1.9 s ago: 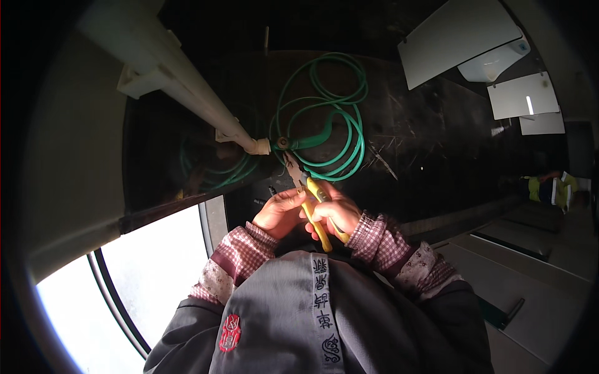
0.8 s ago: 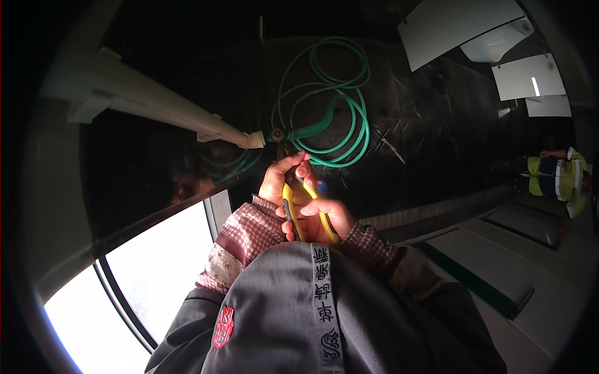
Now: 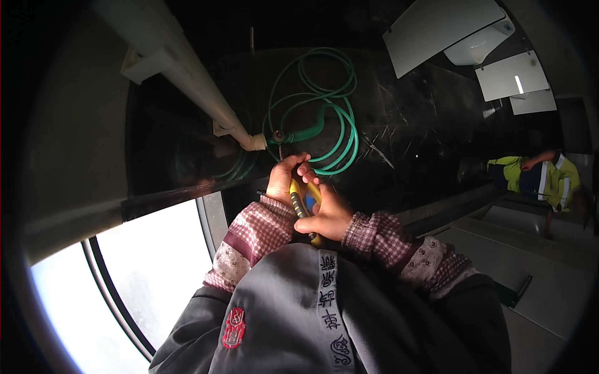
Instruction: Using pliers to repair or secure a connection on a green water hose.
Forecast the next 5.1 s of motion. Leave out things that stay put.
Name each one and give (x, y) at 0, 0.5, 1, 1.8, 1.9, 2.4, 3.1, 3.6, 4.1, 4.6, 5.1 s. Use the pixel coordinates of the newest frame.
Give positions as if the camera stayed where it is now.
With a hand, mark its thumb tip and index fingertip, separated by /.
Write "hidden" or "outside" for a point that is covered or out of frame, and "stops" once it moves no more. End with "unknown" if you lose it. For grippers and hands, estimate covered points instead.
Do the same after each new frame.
yellow-handled pliers: (299, 185) (292, 191) (308, 193) (301, 180) (303, 180) (306, 180) (305, 178) (298, 157) (303, 168) (294, 155) (275, 96)
left hand: (301, 151)/(304, 158) (293, 169)/(297, 171) (307, 200)/(311, 197) (302, 184)/(308, 177) (304, 183)/(309, 177) (303, 178)/(311, 175) (305, 147)/(310, 157) (299, 124)/(304, 133) (307, 138)/(310, 145) (302, 129)/(301, 134) (278, 82)/(282, 88)
right hand: (300, 220)/(309, 184) (298, 206)/(299, 203) (326, 205)/(329, 191) (307, 224)/(321, 165) (310, 220)/(321, 164) (315, 197)/(322, 165) (321, 208)/(325, 167) (308, 194)/(317, 144) (309, 207)/(322, 153) (292, 195)/(310, 151) (264, 110)/(270, 103)

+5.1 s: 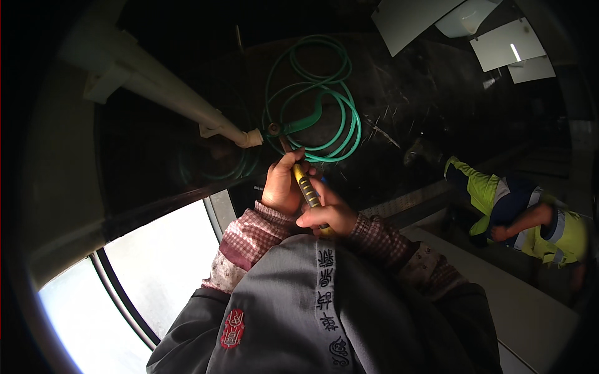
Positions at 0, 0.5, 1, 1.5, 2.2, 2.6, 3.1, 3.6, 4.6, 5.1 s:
yellow-handled pliers: (303, 180) (296, 158) (308, 182) (307, 177) (303, 187) (365, 171) (335, 175) (336, 158) (356, 167) (357, 190)
left hand: (300, 154)/(304, 158) (290, 133)/(294, 137) (299, 152)/(305, 160) (300, 151)/(303, 157) (272, 154)/(293, 154) (301, 180)/(304, 172) (313, 188)/(310, 178) (310, 180)/(309, 172) (312, 184)/(312, 172) (313, 182)/(320, 179)
right hand: (303, 220)/(298, 186) (296, 190)/(297, 180) (312, 211)/(304, 200) (323, 199)/(307, 190) (325, 231)/(304, 206) (368, 214)/(354, 172) (346, 210)/(330, 174) (340, 189)/(329, 162) (363, 200)/(347, 170) (368, 221)/(351, 194)

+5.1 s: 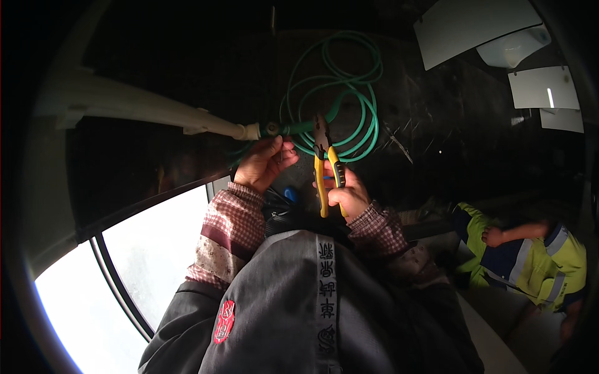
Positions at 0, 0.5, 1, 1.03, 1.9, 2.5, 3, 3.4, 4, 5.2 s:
yellow-handled pliers: (326, 159) (323, 171) (328, 169) (328, 169) (325, 174) (307, 219) (291, 207) (286, 185) (300, 188) (307, 190)
left hand: (276, 138)/(286, 140) (274, 142)/(284, 141) (274, 143)/(283, 144) (274, 142)/(283, 144) (322, 215)/(315, 204) (302, 269)/(295, 246) (273, 254)/(270, 220) (262, 216)/(267, 198) (275, 215)/(282, 200) (312, 160)/(315, 169)
right hand: (332, 199)/(319, 165) (336, 210)/(323, 176) (346, 207)/(330, 176) (347, 207)/(331, 176) (345, 222)/(331, 196) (332, 267)/(315, 239) (309, 262)/(295, 224) (292, 223)/(287, 195) (298, 214)/(296, 190) (302, 208)/(299, 196)

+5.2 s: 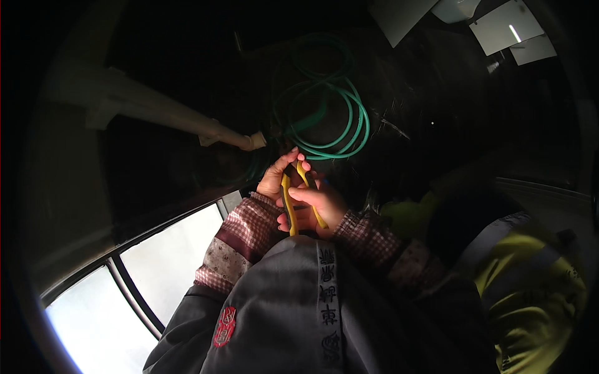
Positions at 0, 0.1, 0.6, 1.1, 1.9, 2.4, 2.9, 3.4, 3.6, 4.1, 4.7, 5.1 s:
yellow-handled pliers: (296, 178) (293, 177) (301, 174) (303, 180) (303, 182) (321, 187) (343, 197) (316, 112) (309, 112) (304, 113) (301, 114) (299, 111)
left hand: (293, 152)/(299, 159) (294, 153)/(297, 155) (301, 148)/(306, 153) (302, 152)/(308, 159) (299, 155)/(310, 158) (278, 173)/(287, 170) (279, 145)/(287, 144) (279, 149)/(285, 147) (278, 150)/(284, 148) (276, 153)/(280, 147) (273, 165)/(278, 160) (272, 163)/(277, 168)
right hand: (293, 192)/(290, 185) (288, 192)/(298, 187) (300, 216)/(324, 170) (304, 220)/(320, 173) (306, 223)/(322, 174) (319, 222)/(341, 191) (341, 215)/(346, 204) (312, 136)/(316, 125) (306, 135)/(308, 122) (300, 136)/(303, 123) (296, 135)/(300, 123) (294, 133)/(297, 121)

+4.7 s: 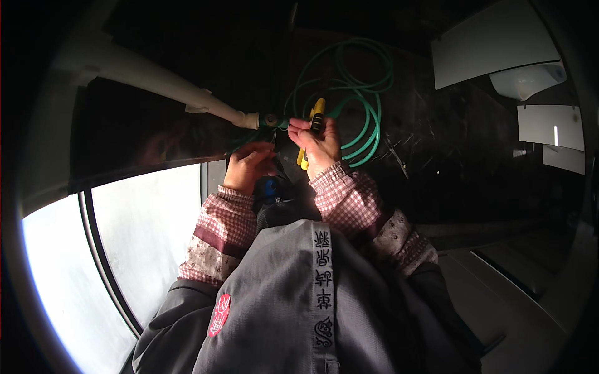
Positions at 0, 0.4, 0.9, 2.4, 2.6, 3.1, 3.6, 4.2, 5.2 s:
yellow-handled pliers: (317, 111) (317, 107) (304, 100) (293, 107) (291, 110) (300, 114) (387, 149) (390, 196) (395, 199)
left hand: (263, 150)/(270, 146) (262, 148)/(265, 155) (261, 143)/(266, 149) (247, 140)/(249, 133) (243, 139)/(245, 132) (240, 137)/(246, 131) (244, 140)/(246, 140) (254, 131)/(262, 104) (254, 168)/(254, 164)
right hand: (301, 130)/(311, 119) (300, 128)/(309, 116) (294, 127)/(304, 113) (289, 137)/(293, 117) (287, 139)/(292, 120) (295, 138)/(300, 123) (377, 161)/(384, 153) (382, 209)/(386, 199) (391, 211)/(393, 206)

